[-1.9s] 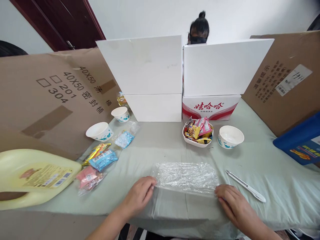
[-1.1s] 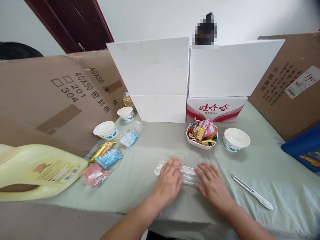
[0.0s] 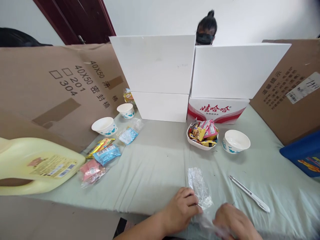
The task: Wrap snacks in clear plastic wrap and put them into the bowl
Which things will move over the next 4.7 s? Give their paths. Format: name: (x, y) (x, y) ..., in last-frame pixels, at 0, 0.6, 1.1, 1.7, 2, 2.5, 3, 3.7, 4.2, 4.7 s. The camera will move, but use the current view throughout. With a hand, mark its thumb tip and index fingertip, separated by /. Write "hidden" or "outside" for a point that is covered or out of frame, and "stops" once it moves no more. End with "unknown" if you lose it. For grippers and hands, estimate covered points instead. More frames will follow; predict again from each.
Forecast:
clear plastic wrap sheet: (201, 197) (198, 187) (196, 190) (196, 192) (196, 197) (198, 196) (199, 200) (196, 190) (194, 185) (194, 185)
left hand: (196, 212)/(201, 211) (190, 211)/(197, 211) (196, 201)/(198, 199) (192, 194)/(194, 193) (186, 184)/(187, 179) (195, 195)/(198, 184) (199, 204)/(198, 192) (189, 189)/(197, 178) (196, 198)/(198, 197) (190, 190)/(194, 190)
right hand: (212, 219)/(209, 218) (195, 178)/(197, 164) (201, 182)/(198, 169) (198, 182)/(193, 170) (196, 186)/(191, 173) (204, 196)/(199, 184) (205, 224)/(199, 221) (200, 185)/(196, 186) (198, 178)/(197, 179) (200, 192)/(193, 189)

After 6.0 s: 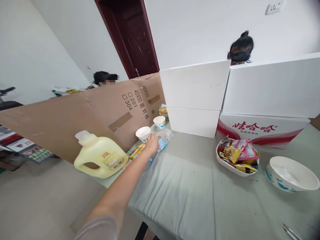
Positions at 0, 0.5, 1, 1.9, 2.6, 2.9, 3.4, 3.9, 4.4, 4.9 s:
clear plastic wrap sheet: (163, 139) (162, 144) (162, 151) (213, 183) (238, 212) (237, 208) (239, 211) (245, 214) (243, 222) outside
blue snack packet: (162, 143) (162, 146) (162, 151) (211, 181) (234, 206) (234, 205) (236, 204) (239, 207) (235, 217) (235, 220)
yellow snack packet: hidden hidden hidden (211, 192) (236, 223) (234, 220) (236, 216) (242, 222) (251, 222) (253, 225)
white tongs: (291, 233) (291, 233) (291, 233) outside (258, 219) outside outside stops
left hand: (169, 144)/(168, 139) (165, 140)/(164, 137) (160, 145)/(162, 144) (210, 191)/(203, 178) (221, 223)/(222, 211) (219, 211)/(213, 188) (203, 191)/(203, 191) (229, 213)/(232, 209) (225, 236)/(227, 218) outside

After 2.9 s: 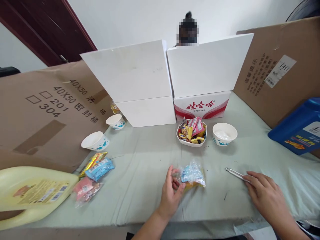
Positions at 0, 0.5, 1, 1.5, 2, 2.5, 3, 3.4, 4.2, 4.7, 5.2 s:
clear plastic wrap sheet: (192, 175) (193, 176) (197, 176) (196, 183) (198, 197) (199, 200) (188, 194) (186, 188) (186, 187) (183, 181) (185, 178)
blue snack packet: (192, 173) (193, 172) (195, 173) (193, 182) (193, 184) (193, 174) (186, 161) (186, 161) (186, 161) (175, 118) (194, 119)
yellow snack packet: (193, 185) (194, 181) (198, 183) (204, 180) (205, 181) (197, 185) (187, 172) (183, 148) (199, 135) stops
white tongs: (240, 176) (249, 181) stops
left hand: (182, 183)/(176, 168) (168, 174)/(168, 174) (189, 181)/(191, 177) (188, 200)/(188, 185) (188, 239)/(188, 236) (192, 195)/(192, 174) (180, 171)/(181, 162) (179, 155)/(182, 145) (184, 161)/(182, 156) (173, 123)/(172, 123) (192, 123)/(191, 125)
right hand: (245, 182)/(241, 177) (218, 174)/(215, 171) (206, 185)/(203, 174) (210, 198)/(206, 179) (218, 234)/(222, 235) (212, 200)/(208, 189) (202, 182)/(199, 168) stops

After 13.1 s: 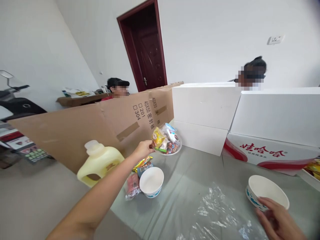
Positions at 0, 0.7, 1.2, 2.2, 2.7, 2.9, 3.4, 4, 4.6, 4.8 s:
clear plastic bowl: (167, 145) (196, 192) (194, 200) (193, 206) (192, 191) (192, 187) (191, 178) (192, 184) (193, 188) (193, 192)
bunch of wrapped snacks: (166, 138) (194, 182) (195, 191) (192, 196) (187, 182) (183, 174) (156, 149) (151, 155) (147, 158) (148, 159)
wrapped dark red snack: (171, 147) (199, 196) (203, 205) (204, 210) (198, 192) (195, 183) (168, 151) (176, 159) stops
left hand: (156, 151)/(154, 149) (180, 179)/(184, 154) (190, 196)/(196, 165) (187, 210)/(189, 173) (185, 187)/(185, 165) (182, 179)/(181, 159) (157, 147)/(154, 141) (153, 155)/(153, 144) (145, 154)/(144, 152) (148, 149)/(147, 147)
right hand: (255, 212)/(256, 199) (212, 197)/(209, 190) (210, 197)/(203, 184) (212, 196)/(208, 181) unknown

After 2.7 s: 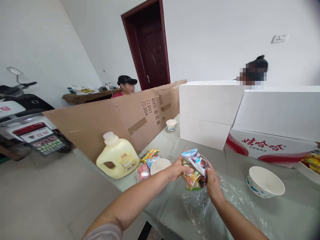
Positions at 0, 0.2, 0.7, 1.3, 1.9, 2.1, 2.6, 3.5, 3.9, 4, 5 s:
clear plastic wrap sheet: (218, 210) (218, 210) (218, 210) (218, 210) (218, 210) (218, 210) (218, 210) (251, 238) outside outside outside
clear plastic bowl: (198, 178) (197, 176) (196, 168) (197, 174) (198, 177) (198, 180) (199, 192) (226, 158) stops
bunch of wrapped snacks: (194, 169) (190, 162) (164, 142) (159, 147) (155, 151) stops
wrapped dark red snack: (202, 180) (200, 172) (174, 145) (181, 152) stops
left hand: (193, 172)/(192, 155) (190, 165)/(188, 150) (166, 139)/(162, 135) (161, 147)/(160, 138) (153, 146)/(152, 145) (156, 142)/(155, 140) (190, 171)/(195, 169) (215, 220)/(221, 207) outside outside (197, 213)/(201, 217)

